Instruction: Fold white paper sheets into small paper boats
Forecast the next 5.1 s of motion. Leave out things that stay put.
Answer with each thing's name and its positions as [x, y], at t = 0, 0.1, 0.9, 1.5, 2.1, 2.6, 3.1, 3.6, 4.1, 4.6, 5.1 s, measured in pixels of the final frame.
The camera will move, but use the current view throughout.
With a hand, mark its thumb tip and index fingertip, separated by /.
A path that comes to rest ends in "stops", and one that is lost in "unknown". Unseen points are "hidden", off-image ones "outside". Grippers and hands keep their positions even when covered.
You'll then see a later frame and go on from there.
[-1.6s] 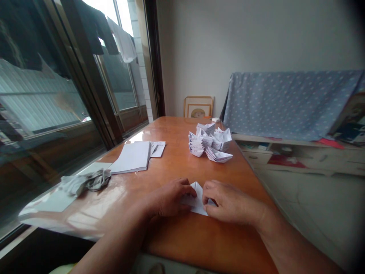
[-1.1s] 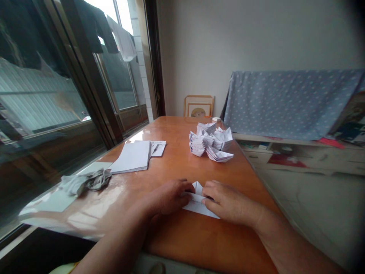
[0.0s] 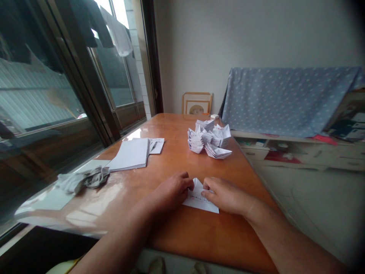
white folded paper: [197, 196] [197, 197] [192, 197] [196, 196] [194, 195] [187, 194] [182, 196] [187, 196] [194, 193] [193, 193] [190, 179]
left hand: [186, 191]/[191, 194] [186, 191]/[191, 195] [190, 193]/[192, 192] [188, 192]/[190, 192] [188, 192]/[191, 192] [186, 183]/[191, 179] [188, 174]/[191, 176] [188, 181]/[191, 178] [186, 187]/[188, 178] [183, 188]/[184, 179] [183, 176]/[183, 172]
right hand: [204, 192]/[207, 193] [204, 192]/[207, 193] [200, 196]/[197, 198] [211, 206]/[206, 204] [207, 209]/[201, 203] [191, 207]/[189, 199] [174, 211]/[175, 194] [195, 195]/[192, 192] [206, 192]/[206, 195] [205, 192]/[206, 195] [207, 184]/[207, 174]

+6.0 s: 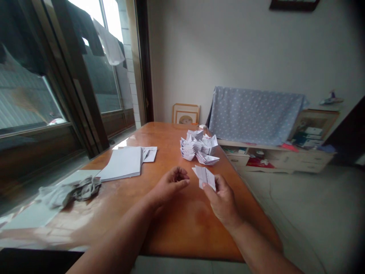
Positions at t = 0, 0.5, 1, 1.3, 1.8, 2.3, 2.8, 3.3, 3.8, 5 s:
white folded paper: [205, 177] [192, 195] [193, 195] stops
left hand: [190, 182]/[188, 179] [191, 206]/[191, 190] [184, 205]/[188, 202] [185, 196]/[185, 200] [182, 195]/[184, 195] [190, 195]/[191, 198] [193, 195]/[191, 198] [192, 195]/[191, 195] [193, 195]/[190, 194] [188, 194]/[190, 196]
right hand: [205, 185]/[205, 180] [204, 200]/[199, 197] [203, 205]/[199, 203] [203, 195]/[201, 199] [205, 194]/[207, 195] [204, 194]/[206, 194] [205, 194]/[206, 193] [205, 193]/[207, 193] [208, 192]/[205, 189] [197, 213]/[194, 206]

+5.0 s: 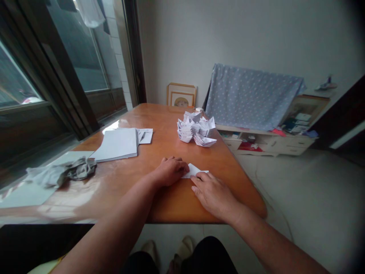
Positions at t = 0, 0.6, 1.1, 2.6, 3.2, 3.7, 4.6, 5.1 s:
white folded paper: [193, 171] [188, 172] [186, 173] [207, 166] outside outside hidden hidden
left hand: [185, 172]/[187, 173] [180, 173]/[187, 173] [177, 175]/[187, 174] [200, 173]/[195, 182] outside unknown
right hand: [195, 187]/[192, 182] [184, 190]/[183, 179] [176, 194]/[176, 179] [233, 194]/[225, 179] outside outside unknown

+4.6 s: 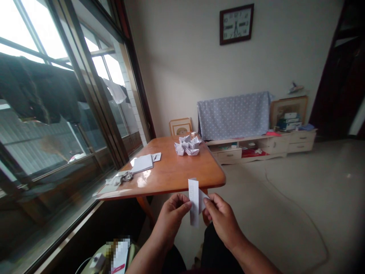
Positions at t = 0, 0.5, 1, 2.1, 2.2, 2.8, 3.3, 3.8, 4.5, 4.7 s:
white folded paper: [195, 202] [192, 201] [189, 198] [199, 212] [200, 213] [198, 218] [200, 221] [201, 222] [204, 221] [204, 220]
left hand: [193, 202]/[189, 206] [193, 202]/[188, 206] [189, 198]/[190, 201] [198, 204]/[198, 203] [199, 205]/[198, 207] [197, 207]/[191, 214] [198, 209]/[192, 218] [199, 210]/[194, 218] [203, 214]/[200, 219] [196, 207]/[196, 214]
right hand: [206, 198]/[206, 207] [204, 200]/[201, 208] [207, 198]/[200, 203] [204, 199]/[203, 205] [204, 199]/[204, 205] [201, 206]/[205, 210] [204, 211]/[203, 210] stops

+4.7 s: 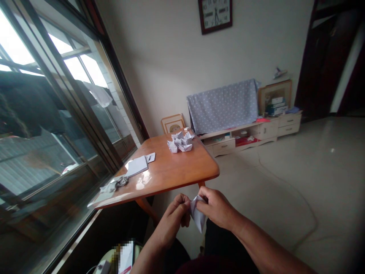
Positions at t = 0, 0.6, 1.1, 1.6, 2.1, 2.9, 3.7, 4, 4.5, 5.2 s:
white folded paper: [197, 214] [197, 214] [197, 216] [197, 213] [201, 204] [191, 199] [199, 207] [199, 209] [198, 210] [199, 213]
left hand: [189, 203]/[189, 209] [195, 206]/[193, 207] [194, 203]/[191, 212] [191, 197]/[191, 204] [195, 202]/[191, 209] [190, 202]/[190, 204] [192, 204]/[194, 196] [197, 206]/[198, 201] [198, 207]/[196, 209] [193, 208]/[193, 211]
right hand: [198, 203]/[202, 205] [201, 200]/[201, 203] [198, 204]/[201, 207] [197, 200]/[200, 204] [200, 185]/[199, 192] [200, 200]/[196, 193] [200, 199]/[198, 201] [203, 202]/[201, 202] [200, 199]/[201, 202] [201, 203]/[201, 199]

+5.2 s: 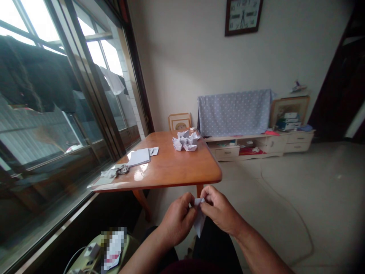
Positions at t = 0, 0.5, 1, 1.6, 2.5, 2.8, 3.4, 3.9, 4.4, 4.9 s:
white folded paper: [199, 215] [199, 215] [199, 215] [203, 216] [191, 208] [192, 209] [197, 216] [192, 222] [195, 218] [203, 203]
left hand: [194, 209]/[193, 212] [195, 209]/[195, 212] [195, 213]/[198, 213] [200, 207]/[196, 205] [192, 197]/[189, 204] [191, 198]/[189, 203] [191, 195]/[191, 197] [194, 195]/[192, 201] [187, 191]/[189, 194] [193, 211]/[196, 206]
right hand: [202, 205]/[203, 201] [202, 205]/[198, 199] [203, 204]/[199, 202] [203, 199]/[202, 201] [195, 203]/[191, 199] [196, 201]/[194, 200] [201, 196]/[200, 200] [195, 203]/[196, 210] [202, 197]/[203, 204] [209, 191]/[210, 195]

